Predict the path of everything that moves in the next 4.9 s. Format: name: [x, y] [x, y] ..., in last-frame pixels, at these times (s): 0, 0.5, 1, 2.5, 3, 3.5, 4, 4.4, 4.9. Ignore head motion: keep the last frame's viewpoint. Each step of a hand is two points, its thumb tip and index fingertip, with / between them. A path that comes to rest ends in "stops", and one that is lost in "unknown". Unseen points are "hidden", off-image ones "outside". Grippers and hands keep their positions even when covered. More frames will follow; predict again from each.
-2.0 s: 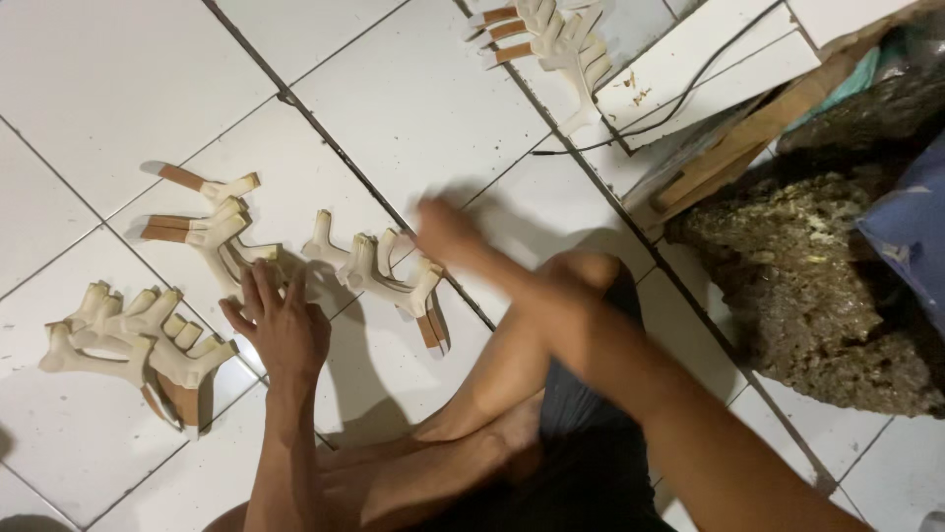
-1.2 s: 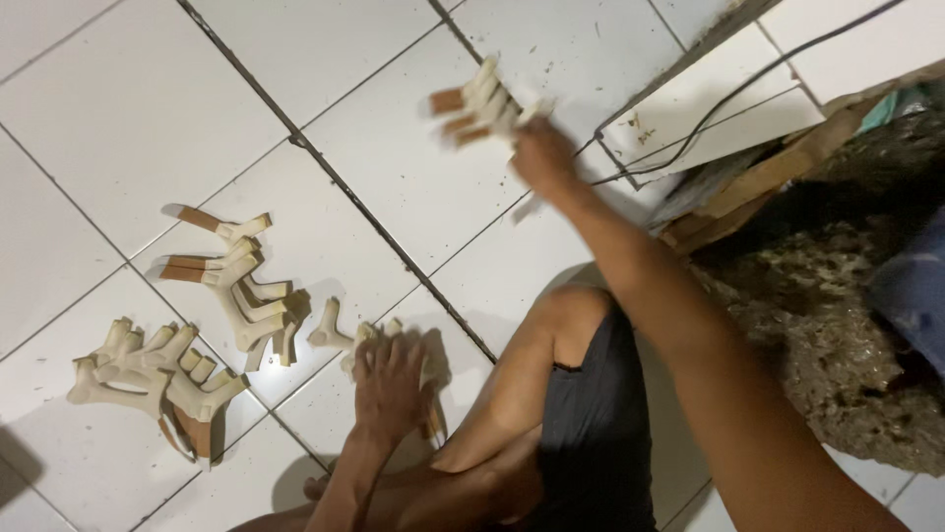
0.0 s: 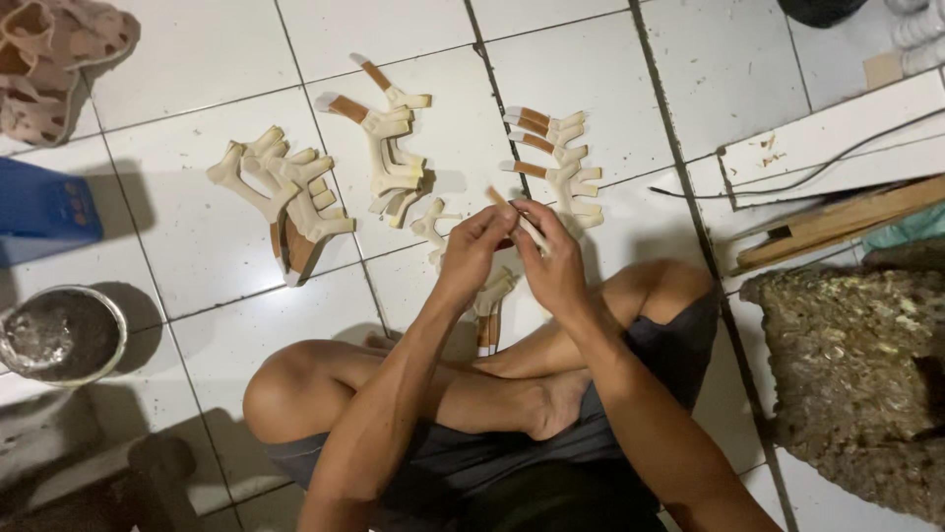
cream sandal strap with brown tab: [529, 229] [538, 228] [460, 215] [488, 210] [492, 203] [493, 205] [489, 215] [521, 213] [512, 230]
left hand: [509, 214]/[526, 210] [524, 236]/[539, 249] [438, 174]/[459, 173] [481, 227]/[488, 203] [481, 220]/[491, 203] [485, 223]/[494, 207] [497, 239]/[503, 221] [519, 263]/[529, 234] [495, 226]/[501, 228]
right hand: [518, 229]/[519, 199] [541, 223]/[525, 218] [517, 265]/[500, 260] [512, 234]/[520, 198] [517, 224]/[528, 207] [517, 222]/[532, 218] [513, 232]/[530, 224] [519, 239]/[520, 216] [515, 279]/[524, 247]

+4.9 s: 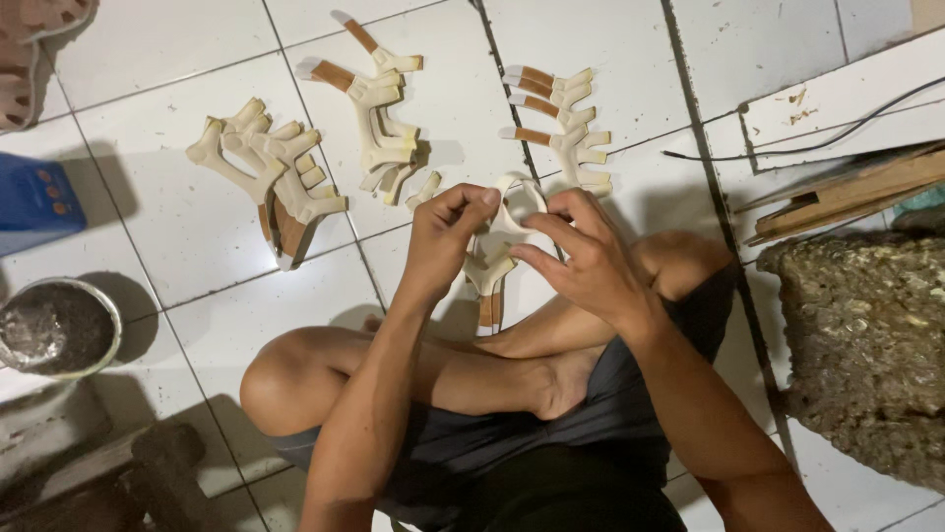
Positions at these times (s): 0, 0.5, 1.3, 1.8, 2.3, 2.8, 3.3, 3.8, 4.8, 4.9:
cream sandal strap with brown tab: [514, 207] [522, 227] [571, 194] [662, 82] stops
cream sandal strap with brown tab: [570, 157] [570, 157] [570, 157] [570, 157] [576, 162] [595, 188] [545, 261] [442, 320] [469, 206] [465, 195]
cream sandal strap with brown tab: [573, 118] [573, 118] [573, 118] [573, 118] [573, 118] [573, 118] [573, 118] [499, 136] [462, 121] [462, 121]
cream sandal strap with brown tab: [573, 81] [573, 81] [573, 81] [573, 81] [573, 81] [573, 81] [573, 81] [530, 106] [505, 117] [505, 117]
cream sandal strap with brown tab: [569, 95] [569, 95] [569, 95] [569, 95] [569, 95] [569, 95] [569, 95] [494, 163] [473, 170] [473, 170]
left hand: [497, 199]/[503, 201] [502, 212]/[509, 190] [510, 215]/[494, 176] [515, 218]/[509, 199] [521, 217]/[518, 203] [526, 211]/[556, 247] [520, 209]/[537, 206] [485, 262]/[504, 269] [413, 169]/[438, 191] [410, 169]/[428, 167]
right hand: [518, 256]/[527, 222] [551, 229]/[549, 216] [590, 190]/[586, 183] [672, 91]/[667, 95] [551, 162]/[552, 133] [593, 211]/[578, 193] [572, 300]/[545, 304] [500, 177]/[503, 141] [532, 251]/[529, 196] [551, 237]/[540, 196]

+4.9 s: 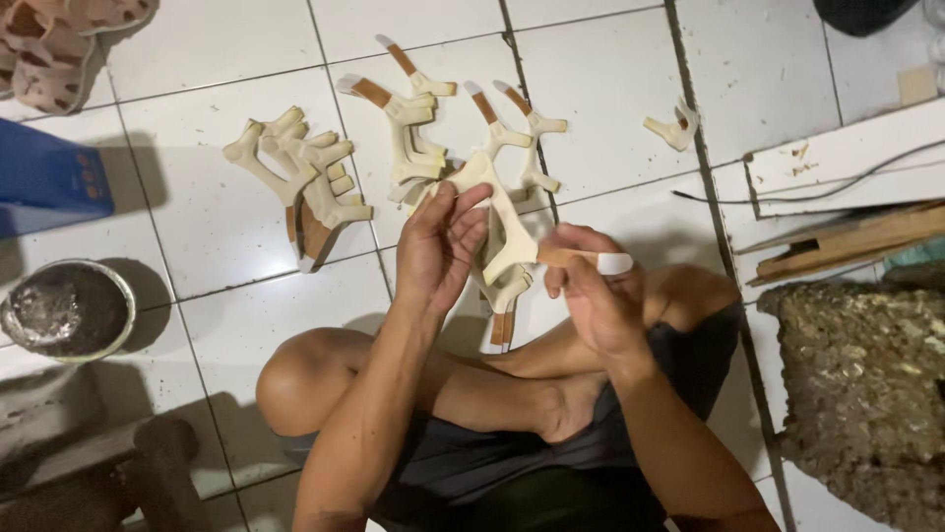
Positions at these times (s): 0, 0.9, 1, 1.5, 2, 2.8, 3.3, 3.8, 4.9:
cream sandal strap with brown tab: [502, 214] [517, 212] [520, 208] [523, 215] [528, 221] [565, 194] [545, 254] [541, 261] [635, 142]
left hand: [442, 188]/[458, 188] [506, 233]/[506, 198] [509, 233]/[506, 197] [510, 233]/[508, 200] [521, 247]/[516, 209] [525, 255]/[508, 210] [520, 232]/[526, 216] [518, 233]/[525, 228] [463, 188]/[468, 177]
right hand: [574, 262]/[566, 223] [539, 237]/[575, 156] [539, 237]/[578, 155] [542, 246]/[585, 160] [543, 248]/[580, 167] [565, 245]/[567, 239] [569, 250]/[564, 229] [573, 254]/[569, 237] [645, 155]/[666, 143]

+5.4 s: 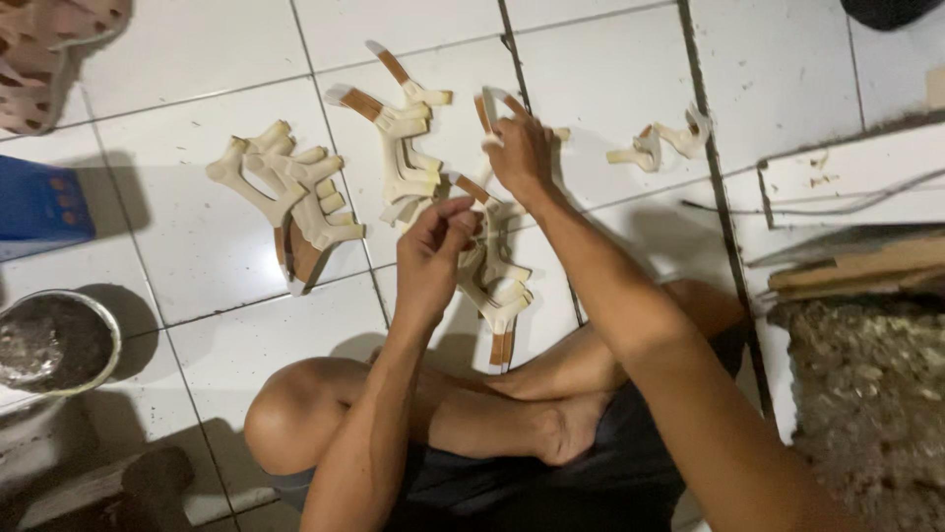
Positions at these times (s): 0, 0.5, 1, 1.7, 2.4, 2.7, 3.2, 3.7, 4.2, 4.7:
cream sandal strap with brown tab: [499, 151] [531, 219] [501, 242] [518, 296] [529, 277] [533, 281] [539, 292] [564, 255] [532, 305] [544, 286]
left hand: [465, 217]/[472, 203] [497, 219]/[498, 205] [472, 222]/[481, 252] [461, 231]/[496, 224] [511, 273]/[526, 235] [513, 280]/[529, 242] [522, 276]/[529, 250] [558, 309]/[561, 249] [523, 274]/[533, 241] [513, 255]/[520, 242]
right hand: [486, 143]/[493, 125] [594, 214]/[591, 194] [603, 239]/[587, 214] [554, 302]/[543, 271] [553, 283]/[589, 197] [554, 285]/[593, 199] [548, 294]/[582, 210] [560, 271]/[563, 254] [547, 317]/[550, 297] [566, 268]/[569, 244]

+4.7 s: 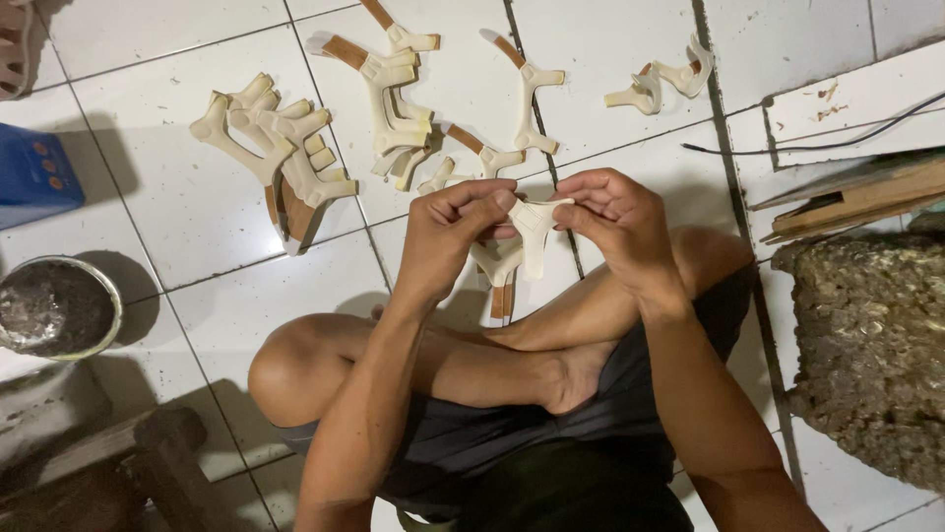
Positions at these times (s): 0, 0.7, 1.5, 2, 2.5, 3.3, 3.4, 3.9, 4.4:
cream sandal strap with brown tab: [533, 222] [533, 225] [538, 212] [524, 214] [520, 192] [529, 221] [529, 222] [532, 209] [529, 212]
left hand: [504, 199]/[511, 187] [508, 207]/[510, 194] [493, 200]/[508, 186] [516, 216]/[526, 209] [508, 200]/[517, 179] [523, 213]/[524, 223] [524, 214]/[526, 222] [525, 210]/[527, 212] [517, 203]/[520, 206]
right hand: [559, 212]/[562, 188] [561, 214]/[558, 199] [570, 205]/[566, 193] [556, 207]/[555, 192] [574, 199]/[570, 175] [564, 217]/[556, 201] [562, 219]/[554, 201] [561, 213]/[559, 191] [558, 212]/[557, 179]

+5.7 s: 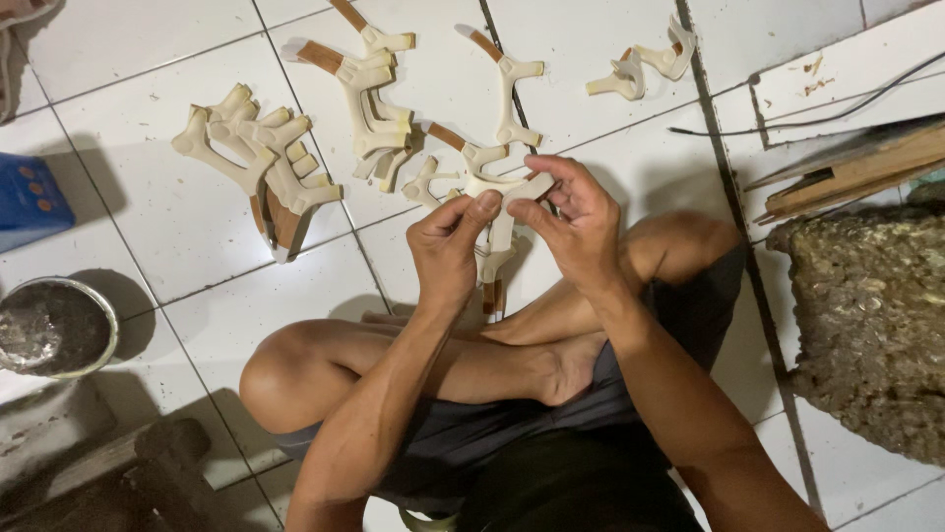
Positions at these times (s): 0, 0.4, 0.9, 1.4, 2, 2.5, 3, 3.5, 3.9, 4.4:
cream sandal strap with brown tab: [502, 199] [505, 199] [506, 211] [509, 209] [516, 200] [550, 178] [537, 237] [531, 199] [531, 203] [552, 206]
left hand: [490, 200]/[496, 201] [486, 195]/[492, 197] [496, 200]/[502, 207] [498, 203]/[501, 211] [515, 217]/[515, 208] [531, 240]/[525, 190] [488, 218]/[472, 171] [505, 212]/[502, 175] [502, 196]/[521, 203] [501, 209]/[496, 179]
right hand: [514, 205]/[531, 162] [520, 199]/[527, 161] [527, 200]/[527, 189] [526, 212]/[526, 173] [528, 218]/[526, 175] [568, 202]/[562, 195] [529, 209]/[563, 166] [544, 209]/[543, 203] [553, 214]/[543, 221] [569, 236]/[556, 233]

